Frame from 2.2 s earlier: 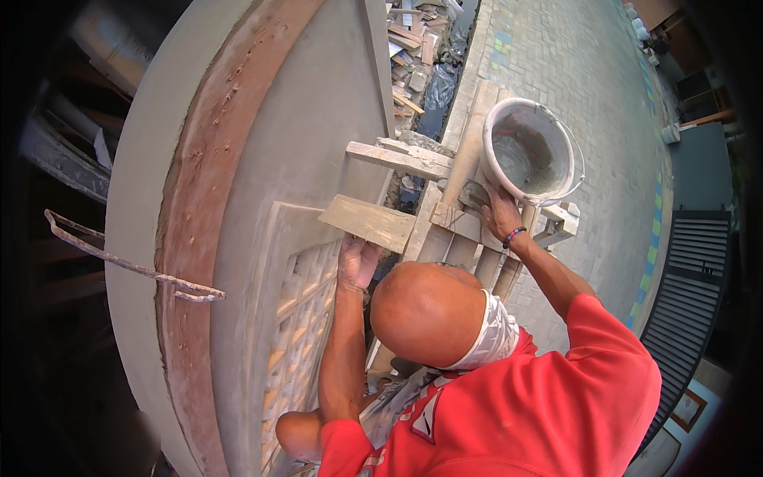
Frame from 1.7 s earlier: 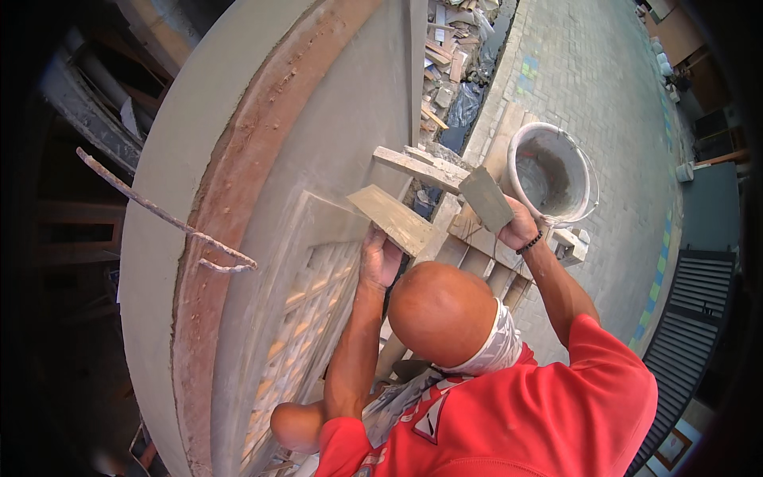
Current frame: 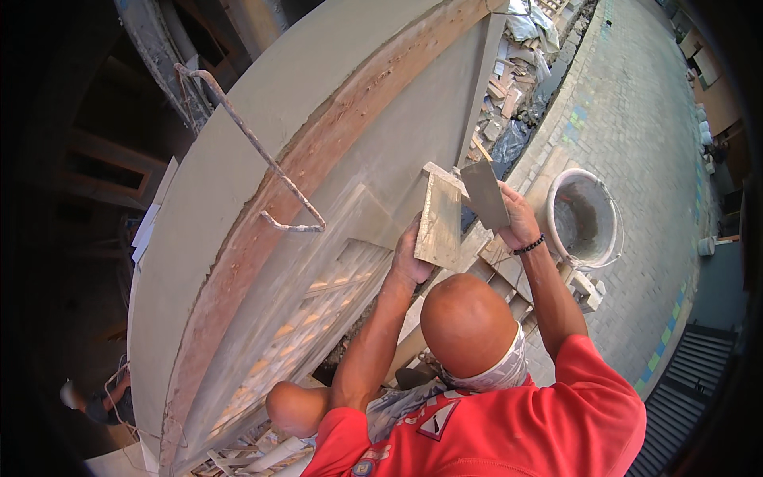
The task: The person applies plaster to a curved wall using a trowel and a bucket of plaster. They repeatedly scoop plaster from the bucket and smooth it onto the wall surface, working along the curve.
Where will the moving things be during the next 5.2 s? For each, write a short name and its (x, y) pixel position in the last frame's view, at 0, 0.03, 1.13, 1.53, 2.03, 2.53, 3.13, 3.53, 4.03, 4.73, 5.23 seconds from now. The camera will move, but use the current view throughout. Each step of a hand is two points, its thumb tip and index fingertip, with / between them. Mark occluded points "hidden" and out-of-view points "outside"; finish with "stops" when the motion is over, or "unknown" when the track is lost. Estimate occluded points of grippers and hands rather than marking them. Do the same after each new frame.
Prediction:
large rectangular wooden plastering float: (439, 222) (438, 222) (426, 212) (436, 221) (432, 216) (435, 222) (425, 210) (428, 219) (434, 222) (429, 227) (388, 263)
small steel finishing trowel: (484, 194) (480, 193) (450, 248) (471, 193) (455, 229) (483, 198) (446, 250) (510, 141) (410, 47) (402, 44) (295, 63)
left hand: (422, 217)/(439, 209) (423, 217)/(439, 210) (418, 213)/(431, 211) (419, 212)/(434, 211) (420, 212)/(435, 209) (425, 217)/(439, 212) (414, 211)/(425, 206) (414, 213)/(425, 208) (420, 222)/(426, 215) (403, 256)/(382, 181) (362, 281)/(300, 190)
right hand: (497, 192)/(483, 180) (494, 190)/(480, 179) (464, 231)/(446, 221) (481, 187)/(469, 179) (465, 221)/(453, 212) (492, 195)/(481, 187) (460, 234)/(443, 226) (525, 150)/(503, 132) (446, 50)/(411, 28) (430, 50)/(398, 33) (313, 45)/(294, 31)

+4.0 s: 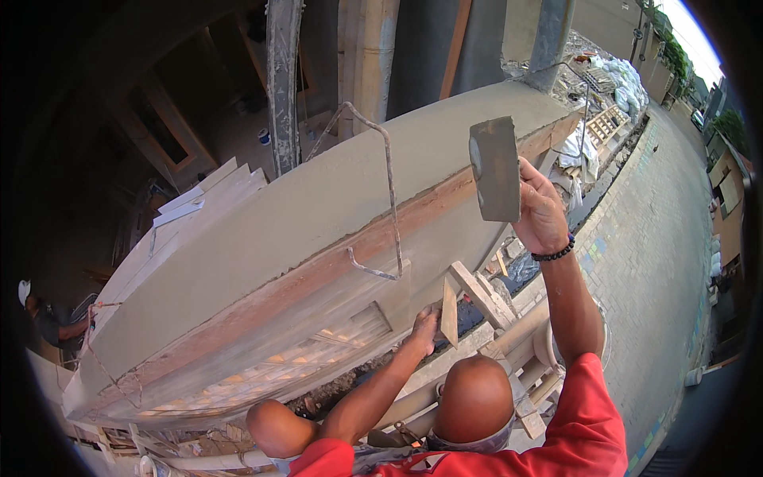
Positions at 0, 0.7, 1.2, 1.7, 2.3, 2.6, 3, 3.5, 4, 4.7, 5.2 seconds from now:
large rectangular wooden plastering float: (449, 311) (467, 303) (437, 318) (433, 331) (411, 377) (392, 385) (374, 372) (460, 293) (485, 278) (481, 287) (485, 290)
small steel finishing trowel: (495, 169) (484, 167) (406, 153) (350, 167) (345, 145) (415, 130) (448, 111) (505, 222) (514, 258) (556, 262) (513, 278)
left hand: (439, 308)/(444, 304) (440, 320)/(443, 260) (411, 326)/(387, 243) (405, 350)/(380, 266) (383, 392)/(372, 321) (368, 396)/(359, 326) (373, 370)/(367, 322) (445, 279)/(463, 277) (466, 273)/(486, 268) (459, 286)/(474, 279) (470, 284)/(484, 279)
right hand: (519, 181)/(498, 153) (508, 176)/(489, 154) (442, 145)/(425, 123) (376, 158)/(360, 136) (392, 135)/(375, 108) (450, 117)/(436, 99) (494, 100)/(473, 90) (520, 234)/(523, 195) (518, 273)/(530, 239) (564, 277)/(563, 251) (518, 293)/(529, 260)

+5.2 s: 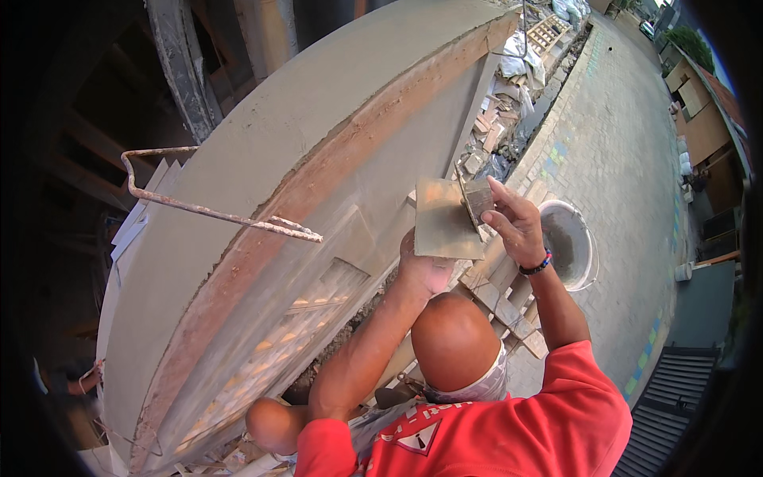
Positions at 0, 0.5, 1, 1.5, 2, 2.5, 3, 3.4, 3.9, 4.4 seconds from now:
large rectangular wooden plastering float: (447, 219) (419, 237) (433, 240) (497, 212) (438, 71) (298, 104) (246, 137) (407, 23) (363, 49) (265, 129)
small steel finishing trowel: (476, 202) (512, 291) (501, 278) stops
left hand: (429, 217)/(444, 207) (404, 240)/(417, 229) (418, 237)/(435, 227) (473, 214)/(484, 187) (437, 224)/(414, 193) (385, 355)/(379, 313) (124, 357)/(93, 322) (106, 360)/(85, 327) (143, 346)/(121, 313) (182, 370)/(165, 342)
right hand: (486, 216)/(490, 177) (516, 290)/(514, 274) (515, 281)/(511, 275) (505, 244)/(484, 242) (464, 103)/(446, 54) (325, 95)/(296, 60) (280, 124)/(244, 90) (411, 26)/outside (381, 49)/(358, 19) (296, 117)/(272, 90)

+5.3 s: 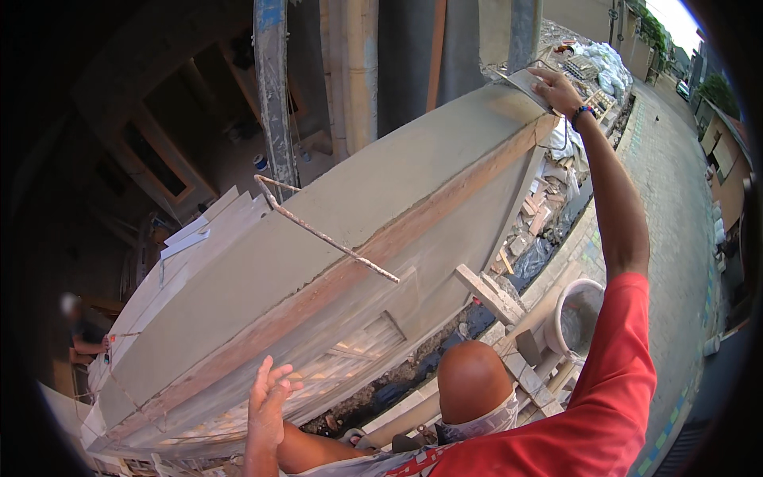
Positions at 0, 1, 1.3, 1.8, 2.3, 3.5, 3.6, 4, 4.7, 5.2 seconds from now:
large rectangular wooden plastering float: (526, 88) (473, 97) (402, 164) (366, 181) (503, 100) (516, 96) (510, 106) (358, 195) (359, 184) (335, 207)
left hand: (286, 382)/(274, 360) (324, 382)/(319, 358) (324, 377)/(321, 354) (341, 366)/(339, 345) (338, 372)/(337, 351) (345, 373)/(340, 356) (346, 375)/(342, 357) (355, 371)/(352, 350) (316, 395)/(318, 367) (327, 388)/(333, 363)
right hand: (533, 87)/(527, 71) (482, 94)/(477, 76) (422, 154)/(414, 132) (392, 181)/(381, 151) (512, 98)/(506, 78) (527, 92)/(524, 79) (519, 100)/(516, 87) (383, 170)/(374, 148) (382, 162)/(373, 133) (362, 203)/(341, 176)

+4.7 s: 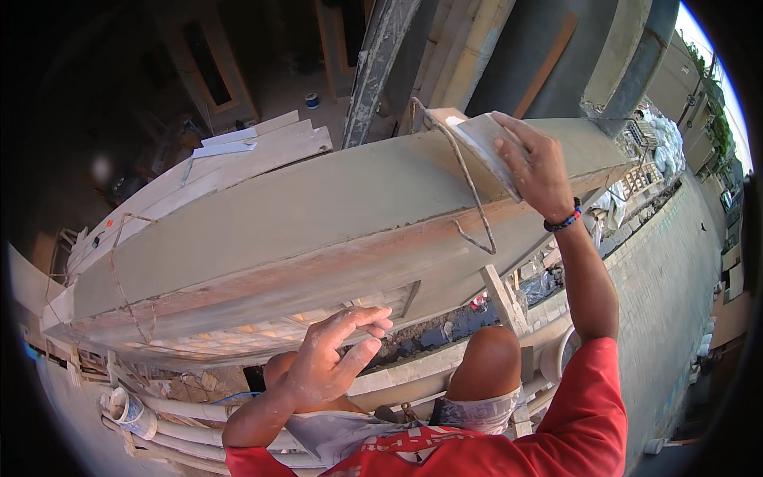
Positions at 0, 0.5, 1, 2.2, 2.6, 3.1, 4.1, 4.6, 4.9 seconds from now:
large rectangular wooden plastering float: (480, 150) (448, 161) (553, 130) (622, 199) (612, 201) (571, 228) (537, 252) (524, 271) (518, 271)
left hand: (374, 343)/(385, 313) (394, 338)/(403, 313) (376, 336)/(387, 311) (366, 354)/(378, 331) (343, 359)/(356, 337) (331, 366)/(347, 344) (364, 264)/(381, 218) (455, 199)/(419, 149) (436, 207)/(412, 177)
right hand: (512, 142)/(511, 114) (475, 169)/(465, 136) (568, 134)/(565, 107) (633, 202)/(629, 195) (627, 203)/(622, 195) (591, 231)/(584, 216) (557, 261)/(545, 244) (545, 272)/(526, 263) (538, 270)/(521, 265)

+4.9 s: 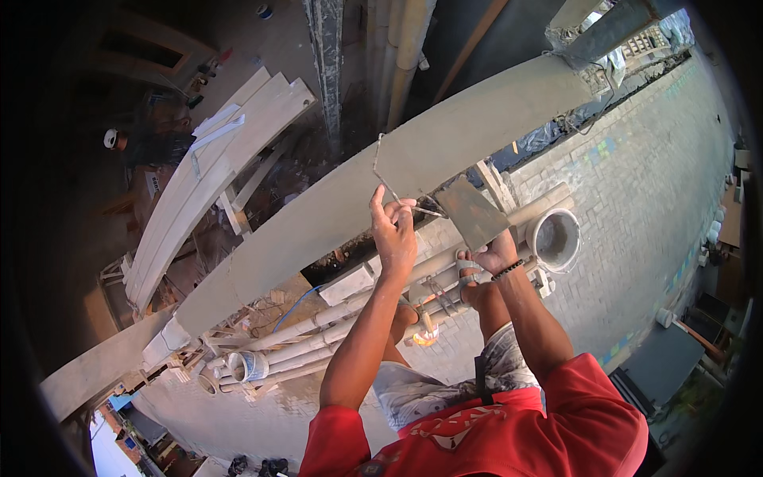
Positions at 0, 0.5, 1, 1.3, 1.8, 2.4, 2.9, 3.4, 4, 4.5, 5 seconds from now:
large rectangular wooden plastering float: (471, 212) (462, 217) (490, 166) (469, 144) (502, 136) (536, 100) (508, 103) (487, 111) (528, 102) (558, 88) (515, 82)
left hand: (404, 210)/(386, 187) (406, 216)/(394, 197) (406, 314)/(398, 300) (400, 355)/(392, 349) (393, 338)/(388, 329) (385, 346)/(380, 338) (389, 337)/(384, 329) (386, 341)/(382, 333) (385, 351)/(381, 343) (377, 347)/(373, 340) (375, 344)/(372, 337)
right hand: (485, 212)/(473, 208) (476, 214)/(465, 211) (503, 170)/(497, 156) (483, 159)/(480, 128) (504, 159)/(515, 132) (530, 114)/(541, 100) (515, 118)/(522, 98) (502, 130)/(509, 109) (530, 116)/(538, 102) (563, 102)/(570, 87) (533, 104)/(539, 86)

